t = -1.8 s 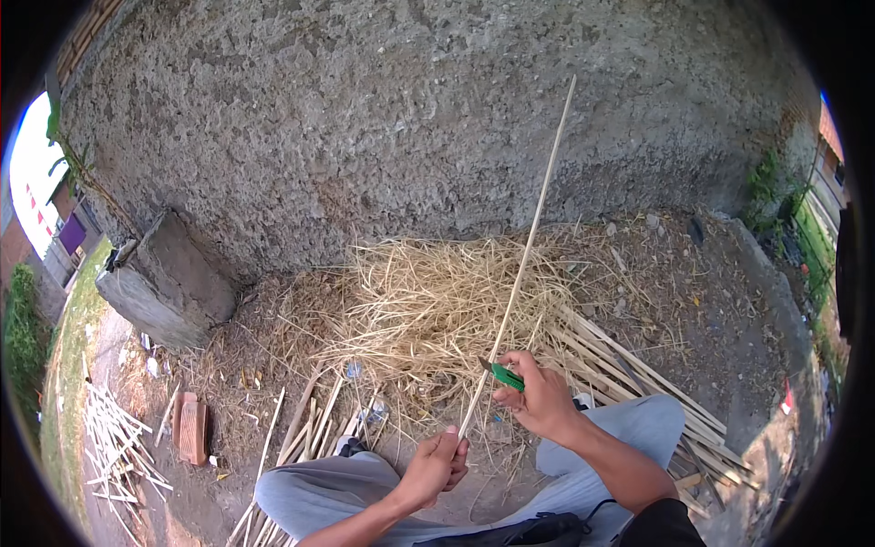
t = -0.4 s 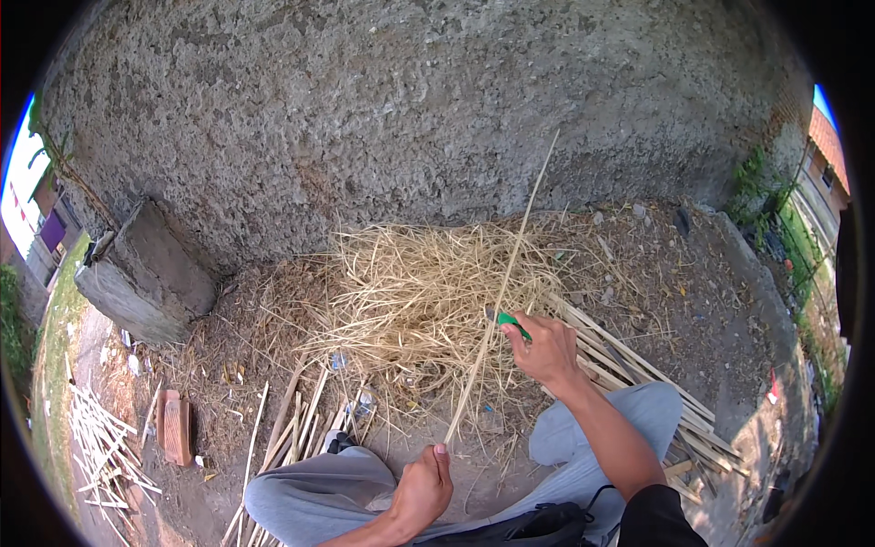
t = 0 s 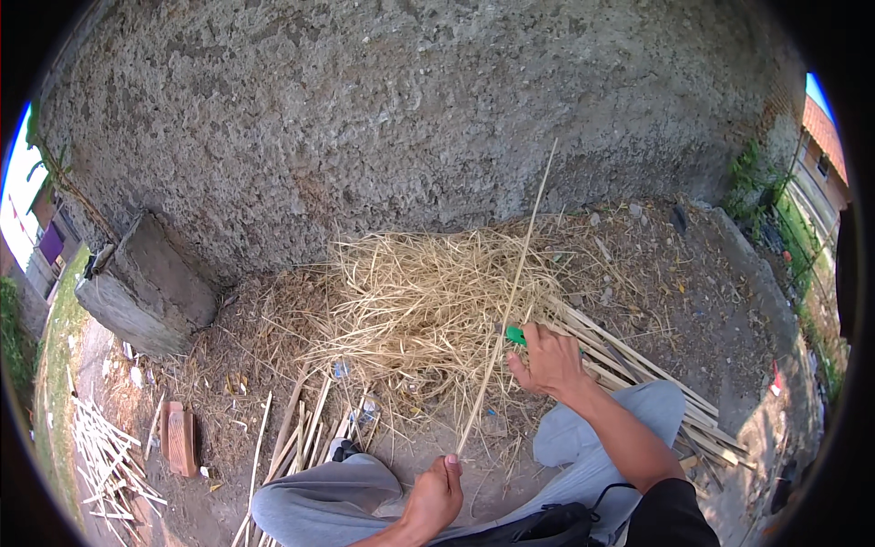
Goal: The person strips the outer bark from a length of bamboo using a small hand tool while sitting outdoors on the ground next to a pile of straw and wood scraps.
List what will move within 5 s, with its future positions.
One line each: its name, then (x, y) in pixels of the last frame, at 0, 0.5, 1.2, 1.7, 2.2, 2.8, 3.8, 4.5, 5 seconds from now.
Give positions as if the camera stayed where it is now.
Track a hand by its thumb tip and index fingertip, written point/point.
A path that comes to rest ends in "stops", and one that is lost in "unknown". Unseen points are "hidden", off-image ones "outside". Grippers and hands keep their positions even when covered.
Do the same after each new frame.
long thin bamboo strip: (510, 306) (504, 329) (520, 369) (490, 407) (487, 341) (537, 294) (524, 314) (530, 321) (531, 322)
green utility knife: (528, 341) (536, 335) (583, 286) (610, 272) (541, 355) (573, 295) (601, 301) stops
left hand: (454, 458)/(453, 471) (464, 462)/(466, 478) (411, 525)/(414, 546) outside (369, 526)/(388, 545) (363, 432)/(366, 443) (356, 382)/(354, 374) (354, 380)/(356, 383) (377, 388)/(357, 373)
right hand: (519, 342)/(526, 327) (539, 334)/(539, 333) (581, 293)/(582, 293) (611, 284)/(616, 282) (519, 359)/(543, 368) (548, 279)/(553, 283) (584, 277)/(586, 285) (585, 277)/(586, 290) (589, 277)/(587, 292)

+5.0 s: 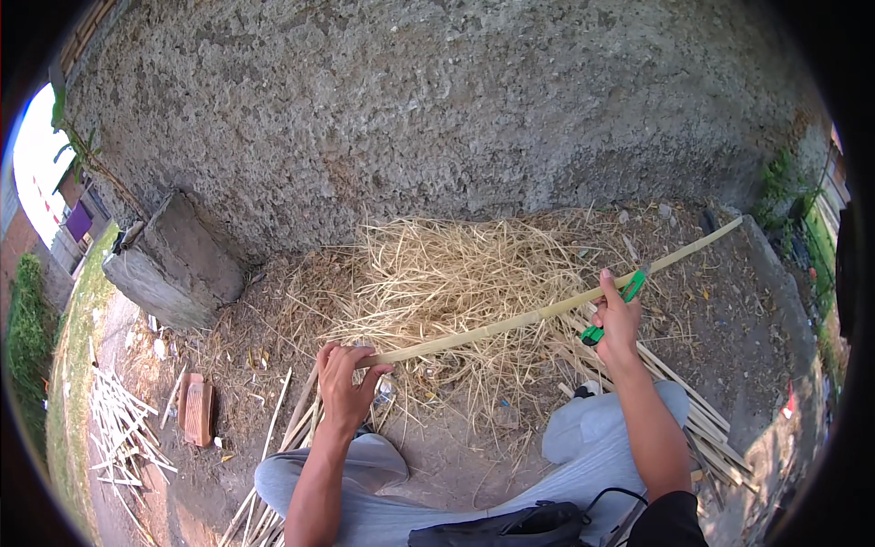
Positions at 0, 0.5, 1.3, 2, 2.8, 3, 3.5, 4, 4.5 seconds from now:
long thin bamboo strip: (544, 313) (539, 315) (541, 311) (539, 305) (542, 304) (542, 304) (546, 305) (535, 299) (500, 307)
green utility knife: (618, 304) (613, 306) (605, 309) (597, 312) (599, 312) (599, 312) (602, 312) (608, 304) (592, 315)
left hand: (389, 367)/(371, 352) (386, 366)/(370, 361) (366, 357)/(357, 352) (340, 352)/(333, 341) (341, 351)/(336, 343) (340, 352)/(335, 345) (341, 351)/(338, 344) (312, 348)/(315, 346) (263, 349)/(260, 347)

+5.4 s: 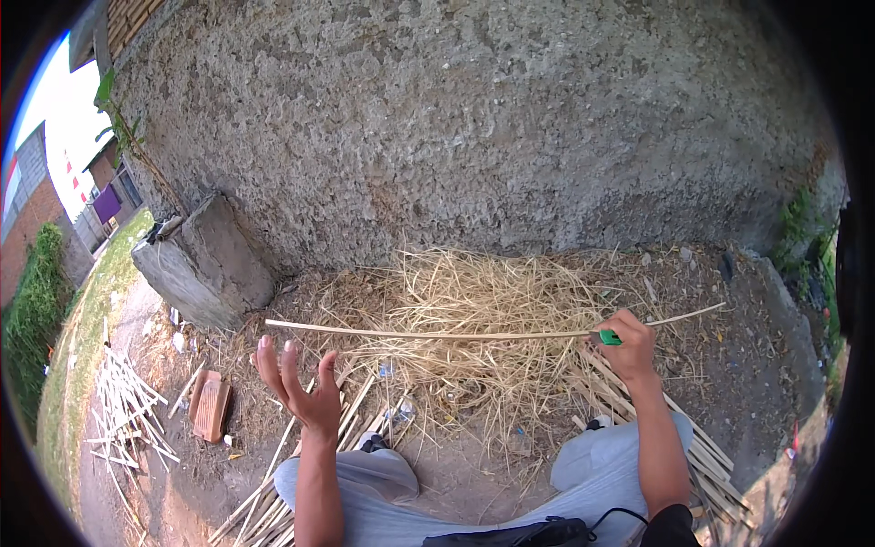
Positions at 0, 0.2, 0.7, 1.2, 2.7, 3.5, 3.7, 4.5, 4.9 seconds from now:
long thin bamboo strip: (499, 336) (597, 113) (606, 283) (542, 351) (485, 382) (470, 417) (472, 405) (469, 407) (482, 410)
green utility knife: (611, 338) (701, 277) (680, 294) (544, 384) (516, 373) (539, 346) (525, 363) (526, 364) (539, 354)
left hand: (329, 353)/(311, 343) (351, 360)/(330, 349) (440, 369)/(421, 340) (390, 481)/(375, 466) (445, 443)/(443, 467) (406, 507)/(403, 522) (407, 490)/(407, 517) (405, 509)/(402, 529) (420, 520)/(414, 525)
right hand: (597, 333)/(605, 331) (668, 253)/(681, 272) (661, 253)/(666, 276) (521, 369)/(509, 381) (517, 382)/(520, 358) (535, 348)/(539, 338) (523, 366)/(524, 352) (525, 369)/(526, 355) (533, 364)/(535, 350)

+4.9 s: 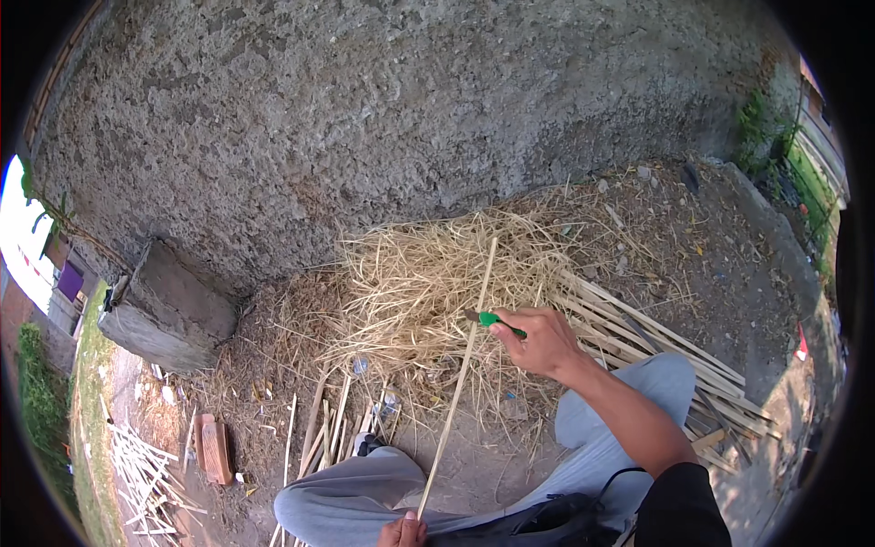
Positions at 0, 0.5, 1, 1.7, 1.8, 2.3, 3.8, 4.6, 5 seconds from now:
long thin bamboo strip: (457, 394) (446, 392) (432, 409) (342, 365) (400, 353) (467, 396) (478, 392) (479, 330) (480, 328)
green utility knife: (499, 324) (489, 338) (547, 269) (446, 322) (492, 339) (523, 334) (544, 320) (540, 282) (517, 319)
left hand: (421, 524)/(419, 527) (407, 532)/(404, 530) (386, 538)/(384, 546) (336, 493)/(325, 487) (360, 492)/(349, 482) (451, 413)/(456, 379) (455, 459)/(435, 420) (448, 416)/(444, 429) (446, 427)/(453, 446)
right hand: (494, 337)/(493, 320) (497, 326)/(496, 312) (538, 271)/(540, 272) (431, 354)/(438, 348) (443, 343)/(440, 343) (502, 318)/(492, 328) (526, 296)/(517, 308) (538, 284)/(527, 270) (516, 321)/(513, 308)

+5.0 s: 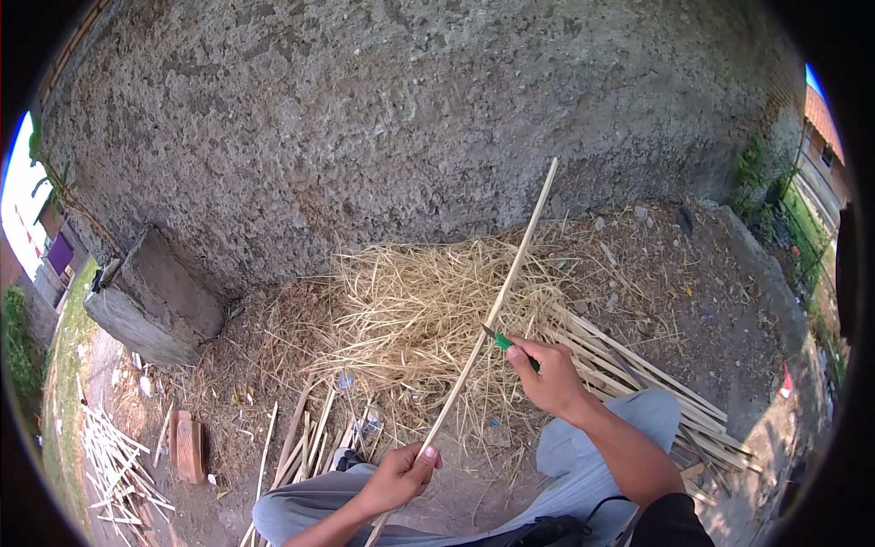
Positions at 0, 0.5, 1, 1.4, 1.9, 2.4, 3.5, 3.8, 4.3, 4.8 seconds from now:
long thin bamboo strip: (474, 356) (452, 370) (433, 368) (433, 361) (431, 348) (440, 351) (444, 378) (444, 382) (480, 388) (488, 374)
green utility knife: (513, 349) (470, 398) (448, 433) (449, 432) (447, 432) (455, 409) (551, 295) (531, 342) (514, 359) (520, 332)
left hand: (434, 450)/(440, 469) (423, 451)/(428, 465) (414, 436)/(431, 445) (414, 436)/(426, 450) (412, 437)/(426, 452) (419, 440)/(430, 455) (409, 458)/(417, 474) (411, 450)/(423, 463) (427, 448)/(440, 455) (430, 468)/(442, 485)
right hand: (512, 351)/(509, 338) (471, 404)/(467, 388) (452, 441)/(443, 423) (450, 442)/(447, 421) (449, 438)/(444, 423) (458, 414)/(457, 398) (556, 289)/(545, 305) (537, 314)/(517, 324) (489, 362)/(487, 370) (513, 335)/(509, 343)

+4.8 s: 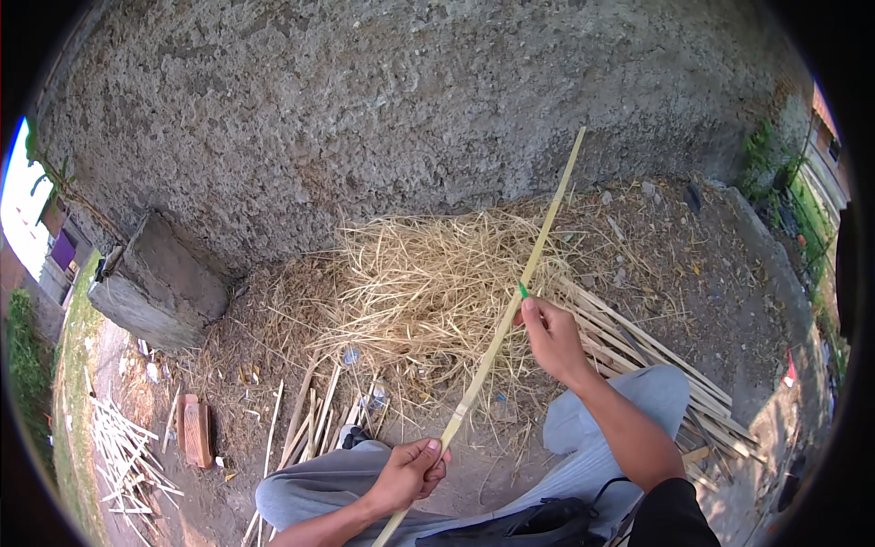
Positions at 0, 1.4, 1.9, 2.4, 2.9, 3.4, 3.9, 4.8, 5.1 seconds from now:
long thin bamboo strip: (496, 345) (501, 336) (460, 322) (462, 324) (468, 329) (495, 365) (446, 362) (500, 326) (489, 331)
green utility knife: (529, 301) (558, 282) (471, 393) (472, 380) (488, 338) (576, 260) (557, 299) (574, 290) (576, 285)
left hand: (437, 442)/(449, 460) (425, 456)/(432, 477) (418, 430)/(431, 448) (423, 437)/(431, 458) (424, 448)/(425, 468) (394, 511)/(396, 526) (312, 494)/(305, 493) (387, 359)/(369, 360) (387, 368)/(369, 369)
right hand: (522, 304)/(518, 312) (552, 282)/(552, 275) (471, 403)/(468, 381) (470, 395)/(472, 374) (488, 342)/(489, 325) (573, 259)/(573, 259) (531, 300)/(546, 268) (556, 301)/(578, 301) (554, 298)/(574, 299)

